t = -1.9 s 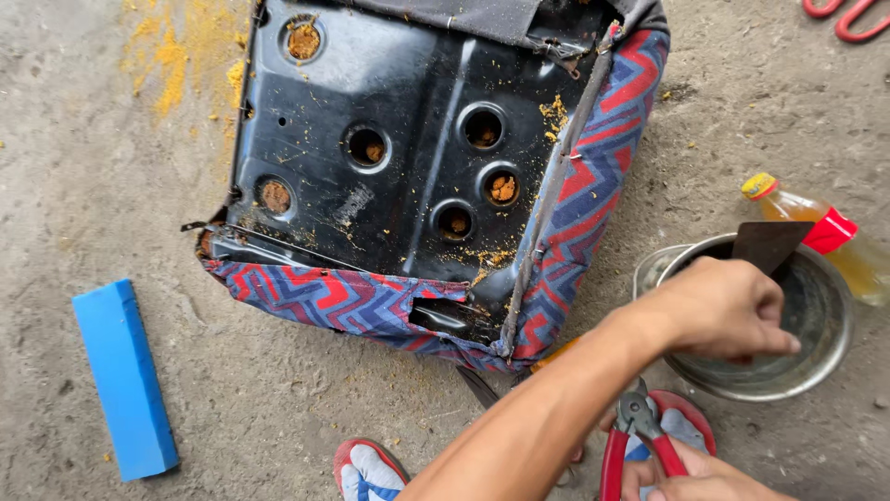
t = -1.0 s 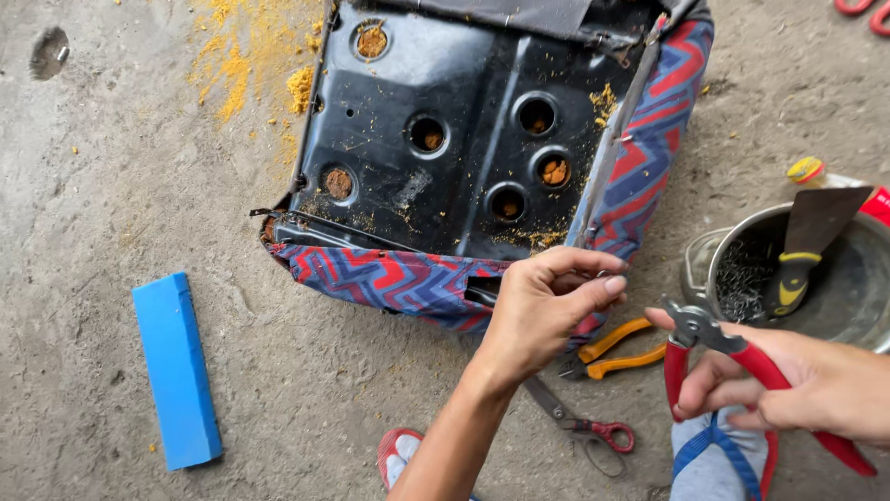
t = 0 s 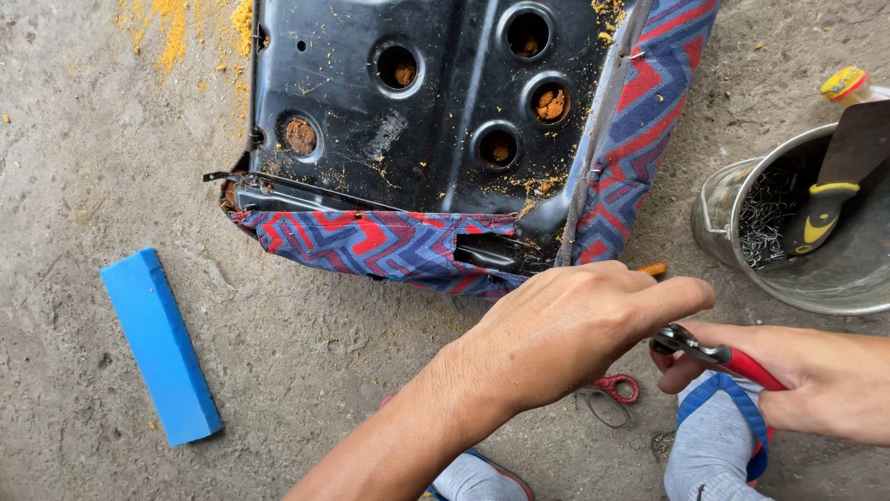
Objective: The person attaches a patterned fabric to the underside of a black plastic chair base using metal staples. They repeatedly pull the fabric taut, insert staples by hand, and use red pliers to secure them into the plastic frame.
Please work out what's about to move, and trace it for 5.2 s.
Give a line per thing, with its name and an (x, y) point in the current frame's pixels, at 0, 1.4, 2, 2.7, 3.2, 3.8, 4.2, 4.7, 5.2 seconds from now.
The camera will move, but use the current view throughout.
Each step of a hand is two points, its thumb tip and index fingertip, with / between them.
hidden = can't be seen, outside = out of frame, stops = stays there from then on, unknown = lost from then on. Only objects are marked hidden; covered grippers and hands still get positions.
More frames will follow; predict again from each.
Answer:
black seat base with patterned fabric cover: (445, 97) (413, 103) (405, 110) (413, 106) (410, 107) (406, 101) (405, 102) (409, 99) (418, 101)
red-handled pliers: (716, 358) (472, 308) (446, 280) (460, 281) (442, 263) (444, 228) (447, 209) (446, 204) (460, 257)
left hand: (648, 342)/(687, 306) (436, 256)/(437, 250) (433, 267)/(430, 240) (434, 254)/(430, 245) (444, 263)/(435, 237) (436, 242)/(429, 224) (435, 227)/(426, 210) (429, 211)/(423, 199) (359, 226)/(364, 201)
right hand: (713, 405)/(657, 350) (475, 292)/(433, 305) (449, 262)/(409, 277) (462, 264)/(427, 289) (452, 234)/(416, 257) (448, 202)/(411, 223) (443, 193)/(415, 224) (451, 195)/(425, 217) (431, 228)/(429, 257)

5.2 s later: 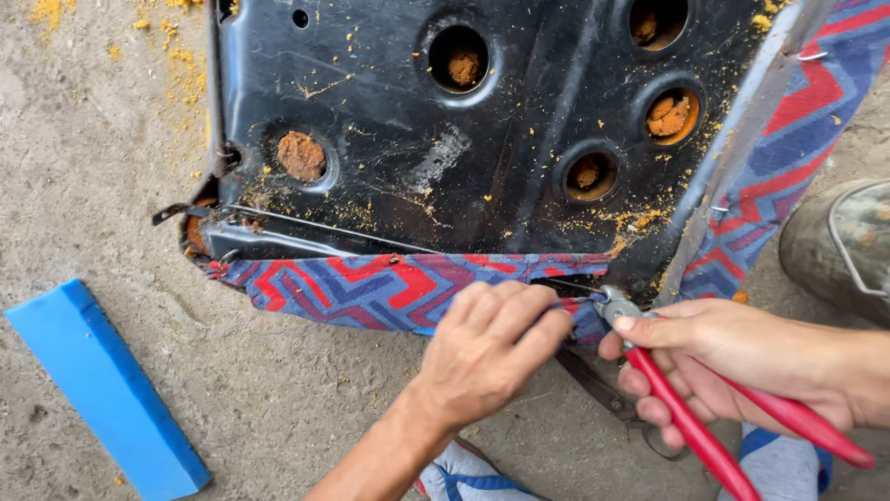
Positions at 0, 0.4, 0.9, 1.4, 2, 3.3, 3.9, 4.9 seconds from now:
black seat base with patterned fabric cover: (501, 97) (501, 97) (501, 97) (508, 106) (446, 102) (407, 158) (402, 161) (404, 167)
red-handled pliers: (681, 373) (694, 405) (828, 457) (759, 366) outside (426, 366) (501, 393) (508, 432)
left hand: (544, 341)/(560, 311) (439, 338)/(426, 311) (152, 268)/(138, 244) (126, 260)/(218, 225) outside/(85, 385) (388, 499)/(337, 480) outside outside
right hand: (618, 322)/(615, 360) (651, 376)/(633, 394) (774, 422)/(746, 409) (780, 302)/(733, 321) (820, 255)/(789, 241) (441, 378)/(403, 354) (525, 425)/(478, 364) (523, 416)/(489, 412)

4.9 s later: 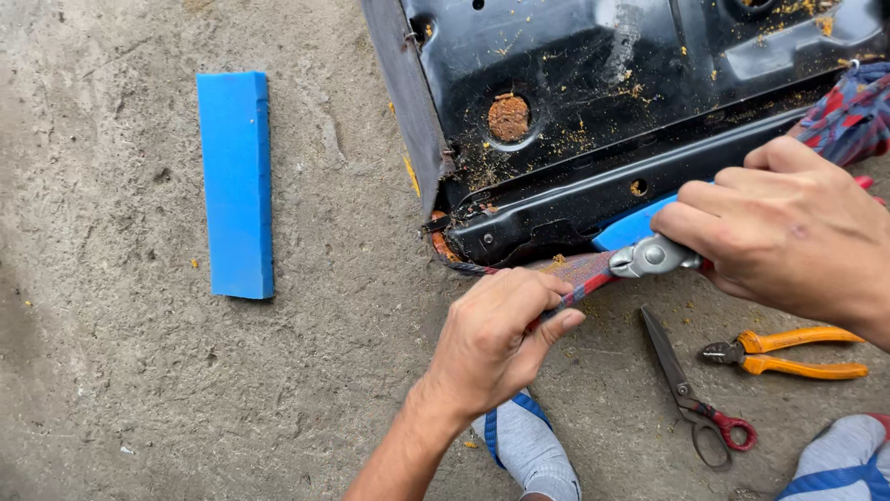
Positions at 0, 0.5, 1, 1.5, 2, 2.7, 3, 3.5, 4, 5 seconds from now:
black seat base with patterned fabric cover: (633, 56) (627, 47) (626, 35) (620, 20) (625, 19) (625, 28) (622, 44) (607, 58) (607, 57) (591, 48)
red-handled pliers: (674, 255) (662, 190) (674, 164) (712, 118) (729, 104) (785, 200) (779, 186) outside (852, 261) (883, 297)
left hand: (580, 317)/(558, 297) (546, 266)/(527, 225) (519, 244)/(523, 224) (530, 228)/(517, 223) (533, 230)/(511, 210) (602, 273)/(604, 272) (663, 279)/(646, 228) (666, 248)/(662, 234) (679, 237)/(691, 216) (651, 225)/(663, 202)
right hand: (694, 248)/(673, 226) (676, 197)/(661, 174) (684, 210)/(688, 168) (710, 140)/(720, 115) (683, 141)/(720, 101) (776, 233)/(745, 163) (780, 198)/(763, 166) (854, 211)/(878, 152) (800, 263)/(866, 233) (702, 238)/(714, 215)

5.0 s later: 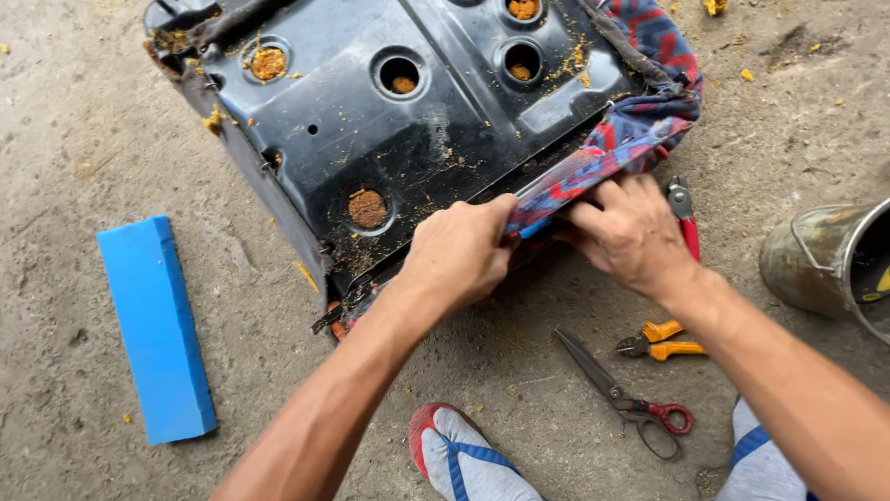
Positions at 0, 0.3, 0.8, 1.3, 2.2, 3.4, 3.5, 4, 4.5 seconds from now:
left hand: (511, 239)/(515, 217) (502, 224)/(497, 207) (485, 200)/(483, 185) (487, 177)/(455, 182) (484, 162)/(456, 170) (482, 169)/(452, 182) (480, 170)/(451, 180) (481, 169)/(449, 173) (495, 159)/(469, 160)
right hand: (564, 236)/(564, 215) (563, 236)/(567, 205) (553, 187)/(544, 138) (524, 147)/(518, 132) (525, 169)/(509, 120) (508, 169)/(525, 146) (507, 165)/(522, 141) (503, 152)/(502, 144) (516, 133)/(518, 105)

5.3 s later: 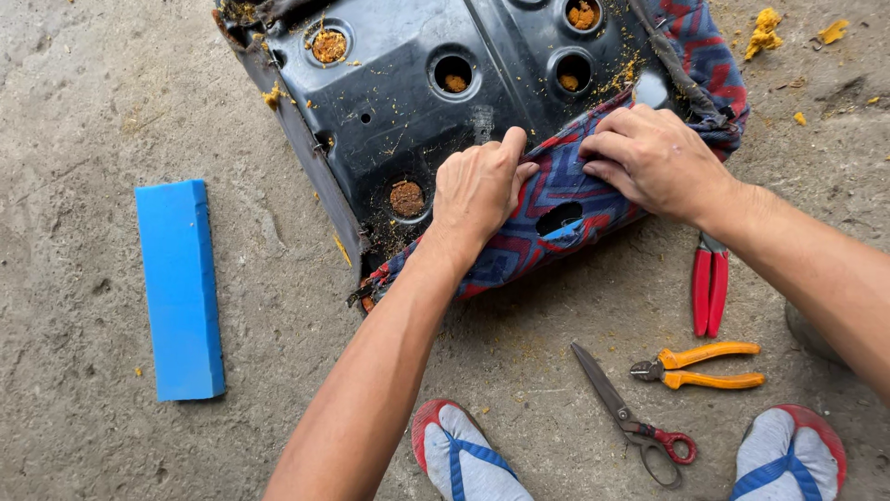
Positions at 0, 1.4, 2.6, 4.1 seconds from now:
black seat base with patterned fabric cover: (487, 111) (481, 111) (487, 123) (503, 102)
right hand: (588, 173)/(589, 152) (658, 128)/(659, 114) (572, 151)/(563, 127) outside

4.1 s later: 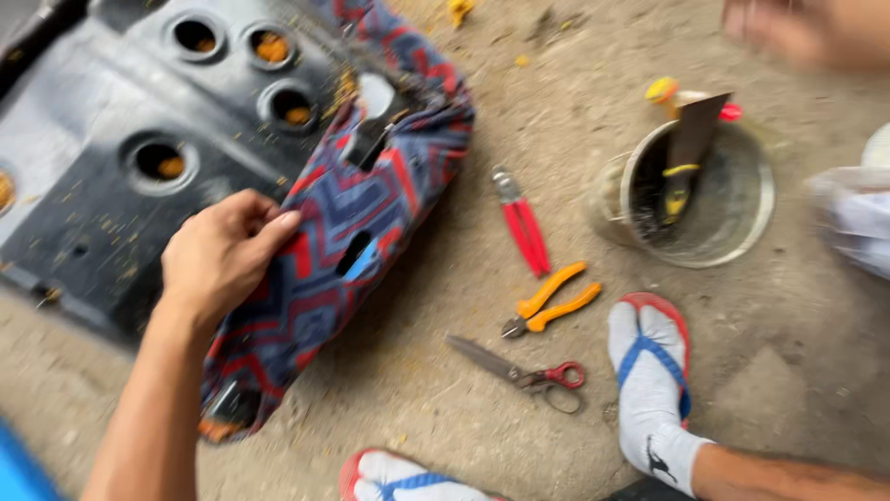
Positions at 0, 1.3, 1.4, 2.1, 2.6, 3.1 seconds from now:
black seat base with patterned fabric cover: (222, 174) (146, 254) (151, 254) (218, 155) (257, 133) (274, 152)
large scissors with red handle: (526, 377) (551, 317) (572, 252) (492, 39) (447, 34) (401, 60)
left hand: (297, 217)/(277, 222) (276, 224)/(266, 211) (280, 225)/(269, 212) (296, 187)/(292, 175) (319, 157)/(299, 154) (320, 162)/(300, 160)
right hand: (672, 108)/(675, 81) (571, 357)/(542, 319) (581, 298)/(563, 246) (542, 91)/(472, 49) (431, 68)/(405, 36) (424, 97)/(380, 74)

